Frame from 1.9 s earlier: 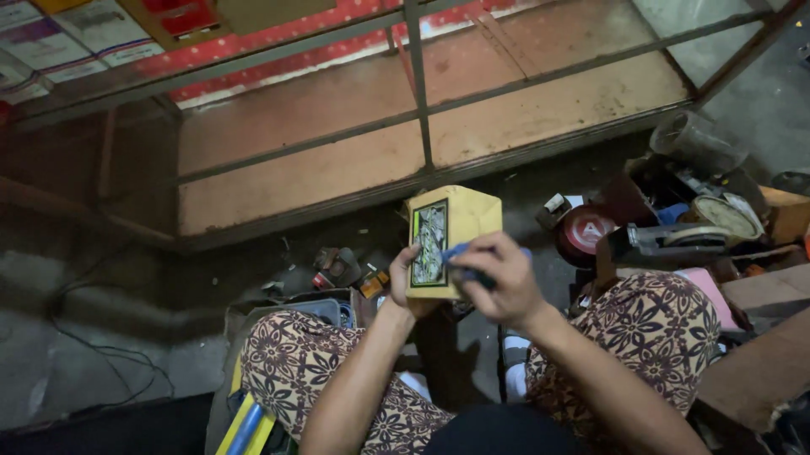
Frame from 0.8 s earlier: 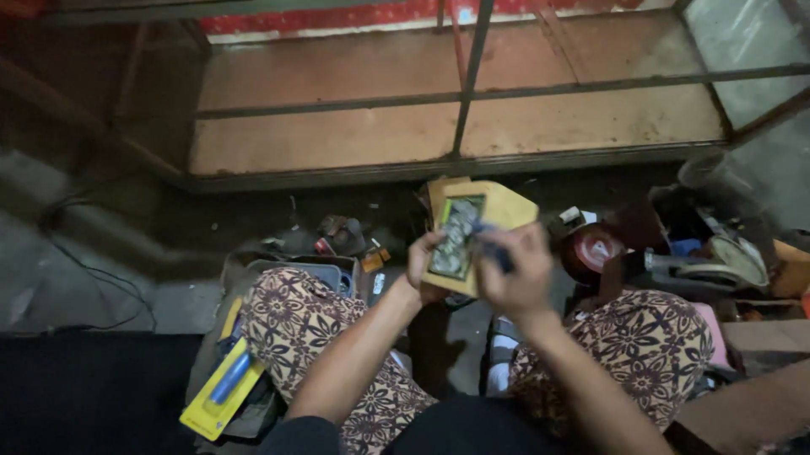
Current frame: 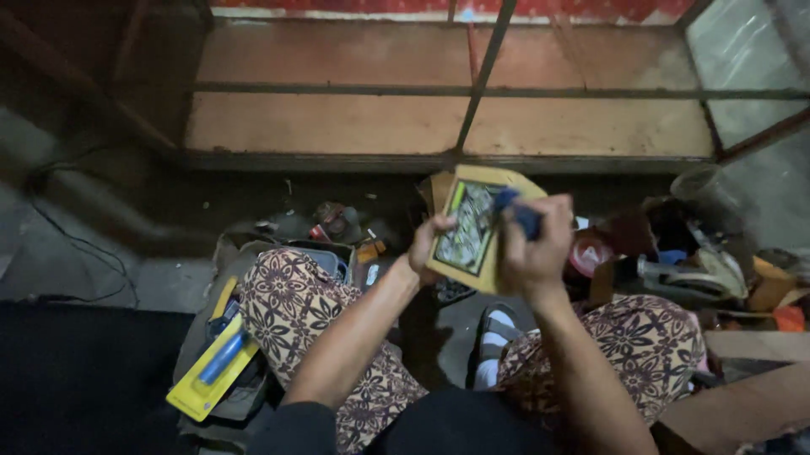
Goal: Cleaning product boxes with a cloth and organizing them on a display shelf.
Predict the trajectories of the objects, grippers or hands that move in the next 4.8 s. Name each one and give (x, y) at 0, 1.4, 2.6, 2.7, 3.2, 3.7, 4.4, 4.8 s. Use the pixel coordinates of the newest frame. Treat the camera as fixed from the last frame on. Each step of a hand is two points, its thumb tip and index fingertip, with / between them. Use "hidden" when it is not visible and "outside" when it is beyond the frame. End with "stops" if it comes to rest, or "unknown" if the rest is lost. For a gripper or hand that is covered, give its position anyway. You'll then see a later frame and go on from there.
tan cardboard box with green and black label: (485, 227) (493, 237) (478, 206) (477, 215) (475, 205) (477, 211) (505, 218) (502, 221)
blue cloth: (518, 212) (560, 226) (500, 222) (524, 181) (509, 219) (500, 256) (499, 290) (564, 238)
left hand: (450, 225)/(472, 219) (470, 238)/(480, 215) (447, 212)/(464, 207) (450, 217)/(467, 209) (443, 208)/(462, 199) (445, 210)/(464, 206) (460, 202)/(471, 179) (457, 229)/(473, 230)
right hand: (506, 217)/(515, 211) (560, 207)/(569, 204) (490, 216)/(498, 209) (514, 181)/(523, 175) (505, 210)/(513, 209) (491, 247)/(498, 242) (557, 226)/(540, 221) (557, 225)/(547, 220)

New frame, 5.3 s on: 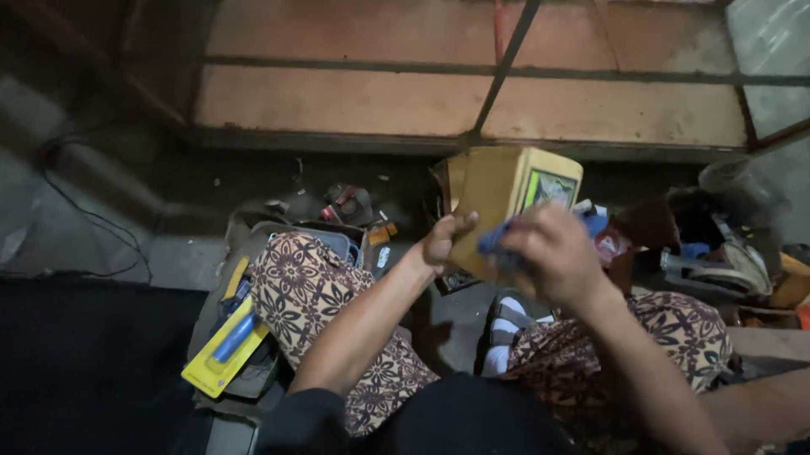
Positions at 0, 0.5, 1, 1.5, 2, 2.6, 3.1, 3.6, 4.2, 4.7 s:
tan cardboard box with green and black label: (516, 205) (503, 208) (498, 212) (482, 209) (480, 193) (486, 197) (482, 198) (498, 214) (506, 233) (554, 234)
blue cloth: (504, 245) (497, 269) (494, 267) (550, 200) (450, 322) (480, 262) (507, 238) (516, 282) (499, 265) (483, 249)
left hand: (475, 219)/(483, 217) (474, 215)/(477, 213) (470, 216)/(472, 211) (444, 215)/(459, 211) (427, 195)/(461, 192) (449, 199)/(479, 202) (454, 201)/(482, 205) (465, 202)/(500, 210) (490, 245)/(475, 210) (490, 237)/(479, 203)
right hand: (508, 254)/(503, 242) (493, 278)/(491, 266) (485, 267)/(491, 258) (540, 189)/(550, 190) (442, 325)/(443, 316) (463, 269)/(480, 268) (493, 245)/(504, 238) (550, 246)/(552, 245) (547, 284)/(582, 223) (601, 267)/(563, 236)

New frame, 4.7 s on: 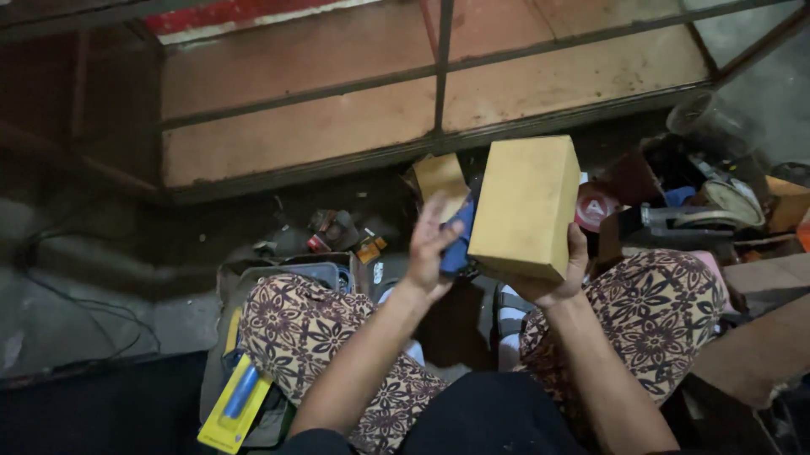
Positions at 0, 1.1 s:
tan cardboard box with green and black label: (526, 207) (482, 232)
blue cloth: (458, 238) (461, 202)
left hand: (460, 225)/(446, 194) (479, 208)/(463, 200)
right hand: (579, 229)/(536, 207) (506, 237)/(478, 236)

